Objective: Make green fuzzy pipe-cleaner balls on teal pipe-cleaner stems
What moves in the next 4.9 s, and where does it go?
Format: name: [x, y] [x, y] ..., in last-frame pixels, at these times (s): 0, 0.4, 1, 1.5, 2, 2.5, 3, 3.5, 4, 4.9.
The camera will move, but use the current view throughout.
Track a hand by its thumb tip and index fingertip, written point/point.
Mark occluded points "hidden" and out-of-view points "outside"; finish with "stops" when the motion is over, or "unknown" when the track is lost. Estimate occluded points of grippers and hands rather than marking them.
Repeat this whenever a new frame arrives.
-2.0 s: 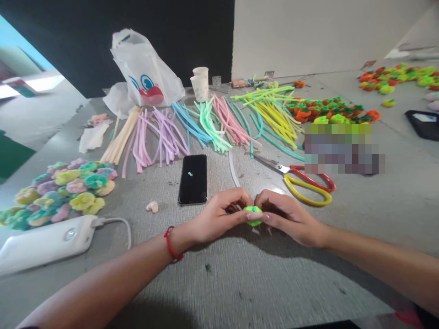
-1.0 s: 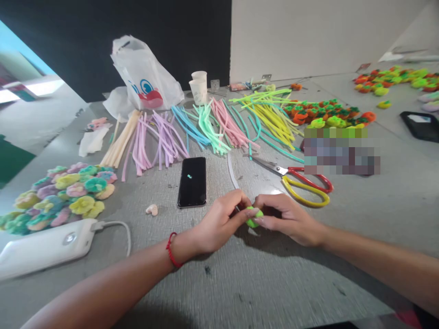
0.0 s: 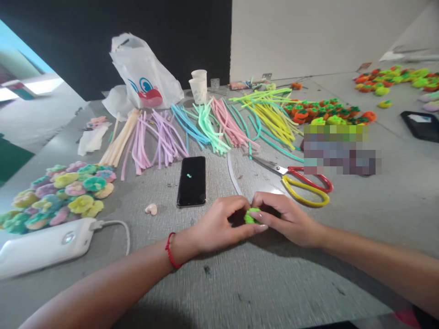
green fuzzy pipe-cleaner ball: [252, 217] [253, 213] [251, 205] [252, 203] [255, 206] [252, 206] [254, 203] [255, 198] [255, 198] [253, 200]
black smartphone: [192, 181] [192, 181] [192, 181] [192, 181] [192, 181] [192, 181] [192, 181] [192, 181] [194, 183] [154, 185]
left hand: [264, 228]/[249, 226] [261, 216]/[252, 219] [255, 205]/[248, 215] [252, 206]/[248, 214] [254, 211]/[249, 214] [177, 144]/[184, 147] [176, 144]/[192, 143] [200, 156]/[212, 156] [207, 163]/[216, 160] [190, 167]/[188, 185]
right hand: [252, 214]/[259, 220] [255, 206]/[259, 215] [256, 212]/[258, 214] [253, 209]/[255, 209] [254, 213]/[260, 209] [252, 210]/[256, 207] [254, 204]/[259, 203] [256, 200]/[260, 198] [255, 200]/[260, 198] [253, 203]/[258, 200]

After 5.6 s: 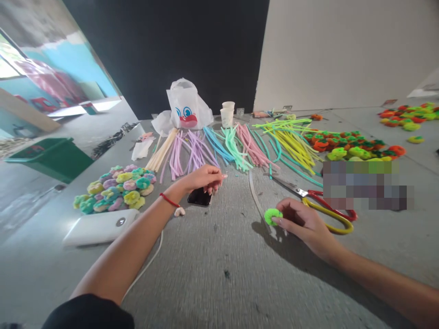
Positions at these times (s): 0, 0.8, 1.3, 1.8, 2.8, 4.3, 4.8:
left hand: [227, 178]/[220, 187] [197, 204]/[197, 198] [206, 201]/[197, 200] stops

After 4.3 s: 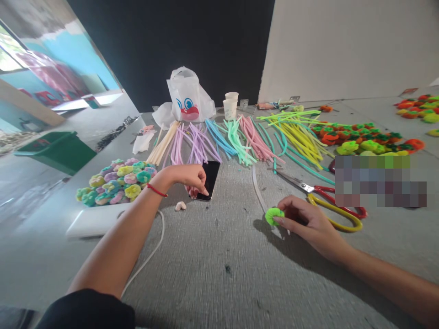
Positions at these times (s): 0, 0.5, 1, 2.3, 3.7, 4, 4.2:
left hand: [209, 196]/[199, 192] [208, 197]/[199, 192] [208, 197]/[198, 193] [210, 196]/[200, 194] [289, 220]/[276, 226] [285, 214]/[275, 222] [282, 212]/[274, 225]
right hand: [274, 218]/[278, 215] [274, 218]/[278, 216] [274, 218]/[279, 216] [274, 219]/[278, 216] [280, 217]/[280, 222] [280, 214]/[278, 220] [283, 212]/[282, 218]

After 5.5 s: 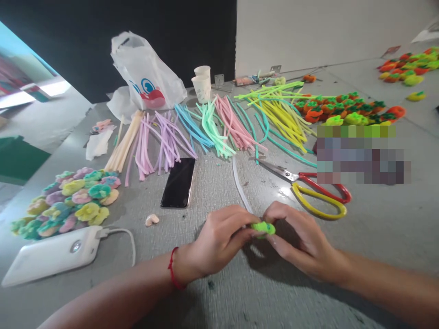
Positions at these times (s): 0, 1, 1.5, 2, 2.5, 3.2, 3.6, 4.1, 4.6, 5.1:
green fuzzy pipe-cleaner ball: [263, 228] [252, 223] [258, 220] [255, 222] [259, 223] [257, 219] [256, 216] [252, 229] [260, 241] [260, 227]
short teal pipe-cleaner stem: hidden hidden hidden hidden [261, 225] [257, 212] [257, 210] hidden hidden hidden
left hand: [257, 234]/[264, 229] [262, 218]/[253, 221] [264, 224]/[256, 216] [260, 233]/[254, 221] [254, 234]/[252, 219] [254, 217]/[247, 215] [254, 213]/[250, 212] [256, 235]/[255, 235] [269, 247]/[255, 234] [272, 233]/[266, 241]
right hand: [273, 236]/[269, 233] [266, 223]/[265, 226] [265, 223]/[260, 221] [262, 232]/[263, 228] [265, 230]/[265, 233] [262, 212]/[264, 209] [262, 213]/[266, 209] [267, 226]/[270, 233] [270, 235]/[272, 242] [272, 230]/[274, 241]

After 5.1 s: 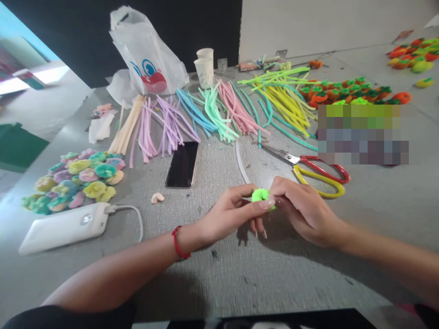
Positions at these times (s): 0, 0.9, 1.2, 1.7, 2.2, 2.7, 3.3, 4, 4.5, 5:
green fuzzy pipe-cleaner ball: [262, 198] [268, 218] [259, 200] [252, 193] [261, 205] [255, 200] [256, 219] [258, 220] [266, 222] [261, 211]
green pipe-cleaner coil: hidden hidden hidden hidden hidden [268, 179] [258, 177] stops
short teal pipe-cleaner stem: hidden hidden hidden hidden hidden hidden hidden [281, 168] [311, 122] hidden
left hand: [274, 200]/[268, 210] [276, 210]/[269, 233] [269, 199]/[262, 208] [254, 185]/[250, 193] [265, 197]/[252, 198] [260, 191]/[251, 185] [275, 217]/[257, 190] [277, 230]/[267, 203] [276, 214]/[270, 216] [280, 227]/[267, 213]
right hand: [274, 201]/[275, 210] [290, 223]/[286, 220] [263, 213]/[265, 206] [256, 205]/[262, 203] [257, 208]/[258, 200] [276, 179]/[269, 171] [261, 209]/[265, 219] [288, 167]/[293, 176] [328, 111]/[329, 117] unknown

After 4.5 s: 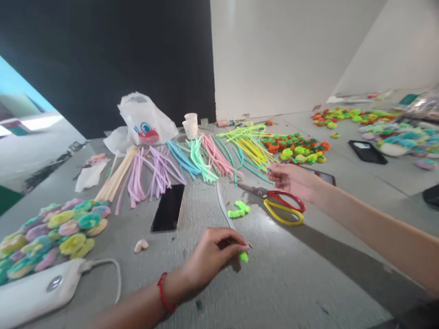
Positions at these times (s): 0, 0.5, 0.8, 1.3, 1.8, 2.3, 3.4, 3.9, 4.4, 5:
green fuzzy pipe-cleaner ball: [244, 257] [237, 245] [242, 245] [235, 245] [234, 242] [234, 227] [217, 215] [213, 215] [209, 207] [210, 209]
long teal pipe cleaner: [257, 175] [257, 175] [257, 175] [257, 175] [257, 175] [257, 175] [264, 142] [252, 178] stops
left hand: [250, 246]/[248, 250] [251, 258]/[244, 247] [246, 242]/[245, 239] [247, 250]/[244, 244] [236, 226]/[245, 244] [241, 227]/[239, 231] [225, 213]/[223, 208] [224, 213]/[221, 211] [216, 206]/[215, 204] [216, 207]/[218, 206]

